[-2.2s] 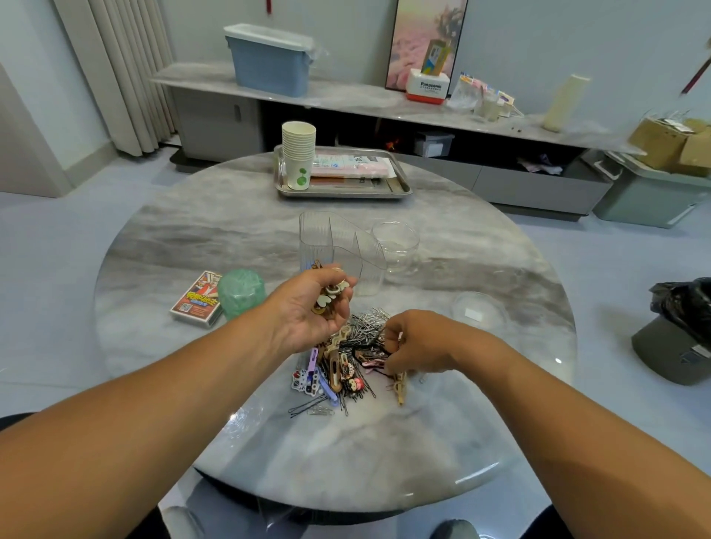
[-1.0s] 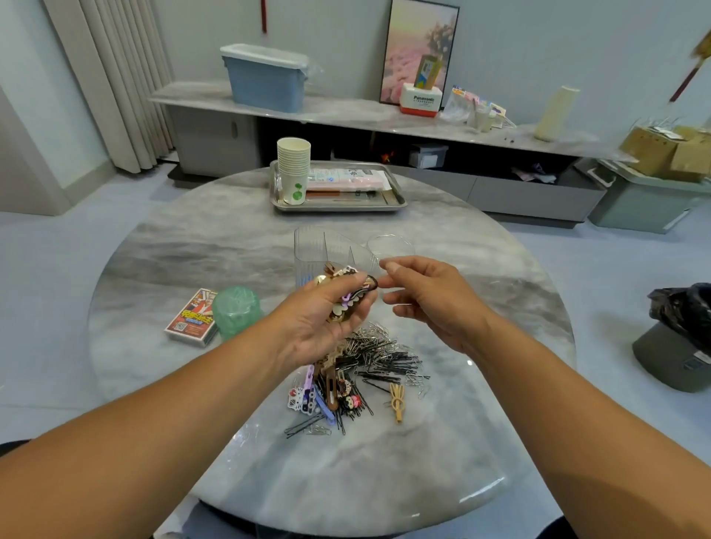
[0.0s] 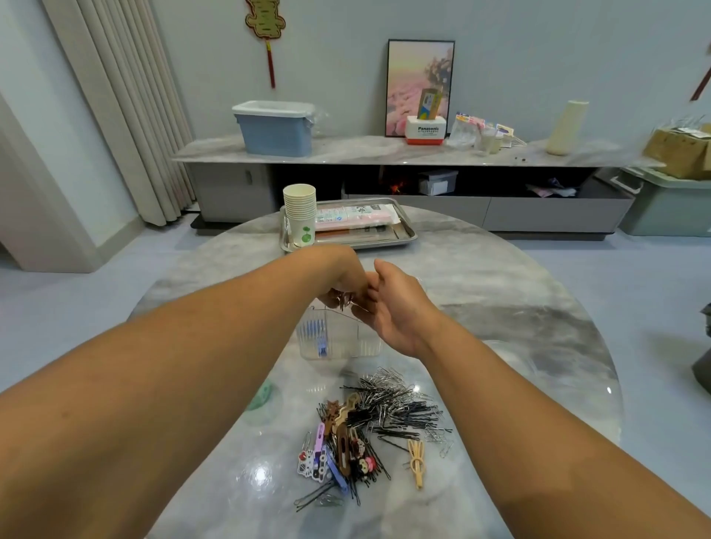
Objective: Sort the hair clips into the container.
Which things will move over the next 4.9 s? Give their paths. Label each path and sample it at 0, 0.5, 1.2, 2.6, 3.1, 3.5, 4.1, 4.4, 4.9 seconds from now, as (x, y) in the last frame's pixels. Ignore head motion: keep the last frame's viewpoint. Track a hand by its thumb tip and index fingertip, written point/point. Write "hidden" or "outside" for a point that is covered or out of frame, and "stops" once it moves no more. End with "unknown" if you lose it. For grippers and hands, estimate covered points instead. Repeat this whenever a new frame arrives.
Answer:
bunch of flower hair clips: (344, 299) (327, 332) stops
bunch of colorful hair clips: (338, 440) (338, 440) (334, 427) (329, 401) (334, 395) (331, 362) (308, 357) (313, 358) (331, 354)
left hand: (359, 287)/(351, 293) (322, 281)/(331, 283) (326, 397)/(331, 379) (315, 388)/(329, 367) (337, 361)/(346, 380) (318, 331)/(350, 355) (298, 321)/(321, 347) (300, 321)/(325, 345) (305, 315)/(354, 338)
right hand: (377, 270)/(348, 291) (367, 293)/(362, 296) (337, 457)/(329, 395) (376, 438)/(382, 407) (376, 376)/(381, 364) (359, 336)/(352, 334) (343, 415)/(331, 408) (337, 363)/(342, 370) (335, 329)/(337, 337)

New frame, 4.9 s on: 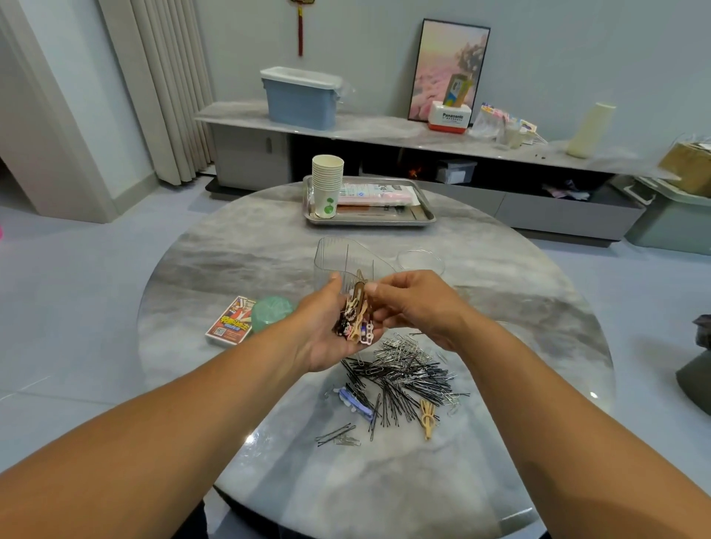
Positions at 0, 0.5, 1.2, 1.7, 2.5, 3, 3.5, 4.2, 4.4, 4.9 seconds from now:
bunch of colorful hair clips: (355, 315) (358, 290) (362, 240) (364, 242) (355, 280) stops
tan hair clip: (428, 418) (428, 418) (428, 418) (428, 418) (428, 418) (428, 418) (440, 408) (411, 337) (404, 322) (379, 256)
lavender blue hair clip: (355, 403) (355, 403) (355, 403) (355, 403) (355, 403) (355, 403) (377, 401) (387, 336) (394, 319) hidden
left hand: (337, 275)/(381, 302) (356, 259)/(372, 270) (350, 204)/(374, 215) (345, 185)/(366, 204) (343, 208)/(352, 215) (364, 366)/(376, 357) (373, 405)/(377, 396) (392, 326)/(386, 323) (395, 306)/(393, 305) (343, 313)/(357, 310)
right hand: (367, 290)/(367, 297) (387, 249)/(383, 265) (378, 215)/(347, 217) (382, 213)/(351, 210) (395, 249)/(384, 247) (413, 386)/(432, 378) (435, 394)/(436, 397) (407, 320)/(407, 323) (390, 308)/(391, 314) (376, 245)/(384, 251)

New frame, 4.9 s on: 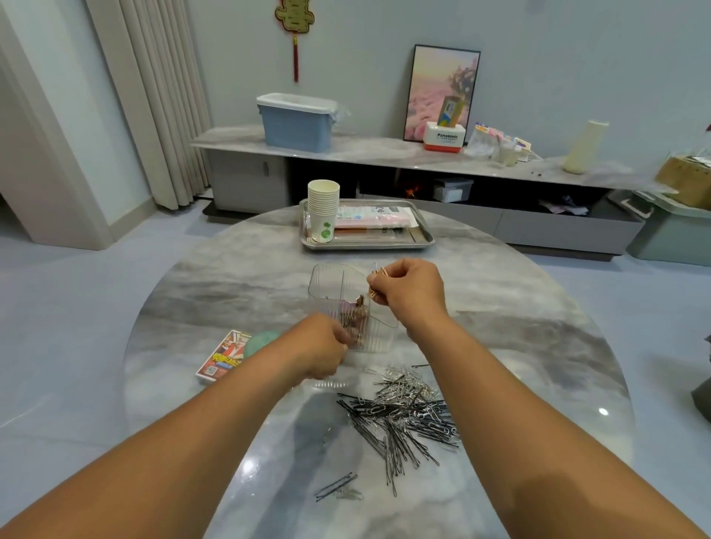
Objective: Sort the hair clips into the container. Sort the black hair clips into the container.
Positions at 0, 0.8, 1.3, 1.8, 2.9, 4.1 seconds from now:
clear round plastic tub: (421, 300) (421, 300) (421, 300) (421, 300) (419, 295) (442, 356)
pile of black bobby pins: (404, 420) (405, 420) (420, 434) (405, 429) (429, 412) (412, 504)
left hand: (340, 348)/(354, 343) (365, 422)/(368, 374) (411, 419)/(405, 375) (367, 408)/(355, 374) (413, 374)/(411, 341) (393, 423)/(393, 387)
right hand: (373, 276)/(381, 281) (417, 361)/(407, 361) (422, 382)/(410, 365) (410, 417)/(408, 383) (426, 315)/(418, 292) (411, 426)/(396, 403)

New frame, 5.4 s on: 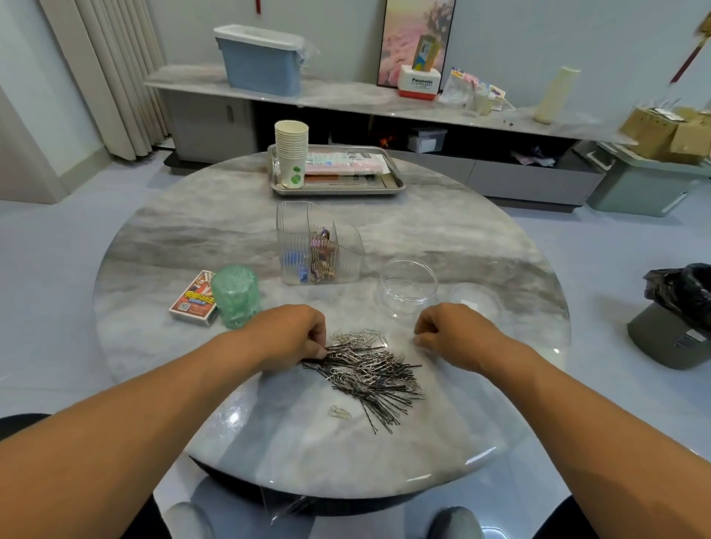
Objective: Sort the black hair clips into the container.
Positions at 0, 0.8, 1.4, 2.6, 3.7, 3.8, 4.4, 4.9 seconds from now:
bunch of black bobby pins: hidden hidden (391, 362) (369, 320) (355, 316) (339, 303) (323, 298) (328, 308)
left hand: (325, 353)/(318, 347) (314, 370)/(315, 353) (339, 353)/(334, 335) (372, 335)/(381, 318) (365, 336)/(371, 329) (348, 318)/(355, 315) (311, 263)/(341, 297) (316, 270)/(342, 305)
right hand: (417, 340)/(418, 340) (382, 370)/(388, 351) (406, 366)/(400, 360) (372, 316)/(368, 322) (361, 303)/(360, 315) (376, 294)/(371, 297) (392, 311)/(389, 312) (379, 303)/(390, 316)

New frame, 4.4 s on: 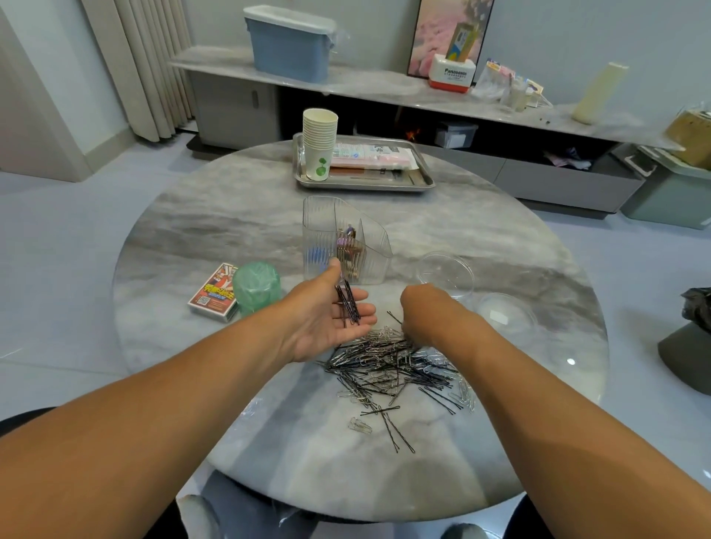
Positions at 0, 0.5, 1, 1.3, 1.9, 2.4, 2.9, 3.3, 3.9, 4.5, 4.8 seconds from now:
bunch of black bobby pins: (348, 301) (352, 312) (341, 318) (346, 319) (356, 322) (364, 325) (365, 331) (365, 335) (374, 336) (362, 321) (371, 326)
left hand: (337, 263)/(366, 301) (342, 271)/(367, 309) (365, 350)/(350, 336) (357, 375)/(350, 355) (348, 362)/(340, 358) (371, 330)/(364, 345) (373, 333)/(388, 339) (375, 334)/(388, 342) (382, 359)/(387, 361) (373, 332)/(389, 326) (374, 274)/(402, 332)
right hand: (417, 317)/(415, 320) (406, 310)/(416, 324) (397, 335)/(405, 341) (397, 323)/(391, 315) (395, 373)/(399, 362) (406, 334)/(406, 325) (409, 325)/(401, 319) (403, 336)/(396, 320) (380, 343)/(373, 324) (402, 286)/(395, 298) (389, 311)/(383, 299)

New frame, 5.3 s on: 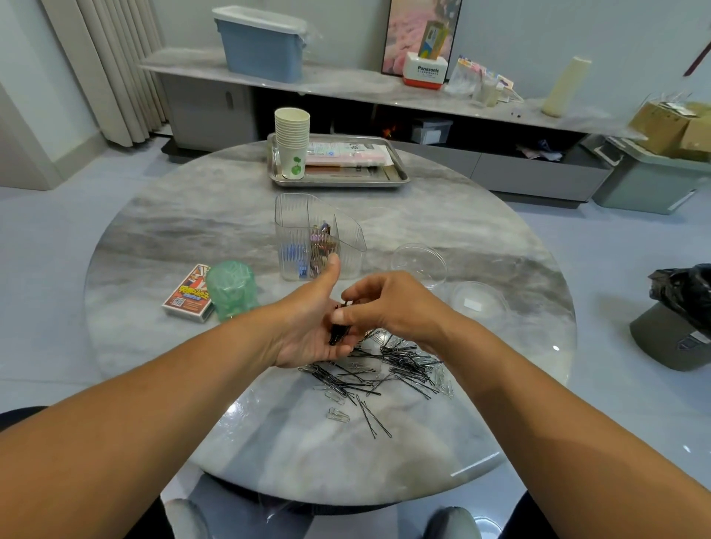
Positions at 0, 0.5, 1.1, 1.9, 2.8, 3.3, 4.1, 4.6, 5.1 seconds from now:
bunch of black bobby pins: (339, 328) (335, 307) (335, 292) (344, 260) stops
bunch of black bobby pins: hidden hidden hidden hidden hidden (404, 358) (395, 320) (364, 324) (364, 327)
left hand: (334, 253)/(372, 329) (332, 232)/(365, 296) (327, 215)/(356, 266) (316, 354)/(307, 330) (323, 350)/(324, 325) (356, 369)/(354, 354) (362, 318)/(368, 314) (354, 317)/(367, 311) (353, 322)/(361, 308)
right hand: (332, 320)/(344, 301) (338, 293)/(346, 280) (342, 278)/(348, 275) (360, 230)/(354, 231) (395, 324)/(388, 325) (412, 367)/(403, 353) (407, 333)/(408, 335) (372, 336)/(369, 322) (373, 326)/(372, 318)

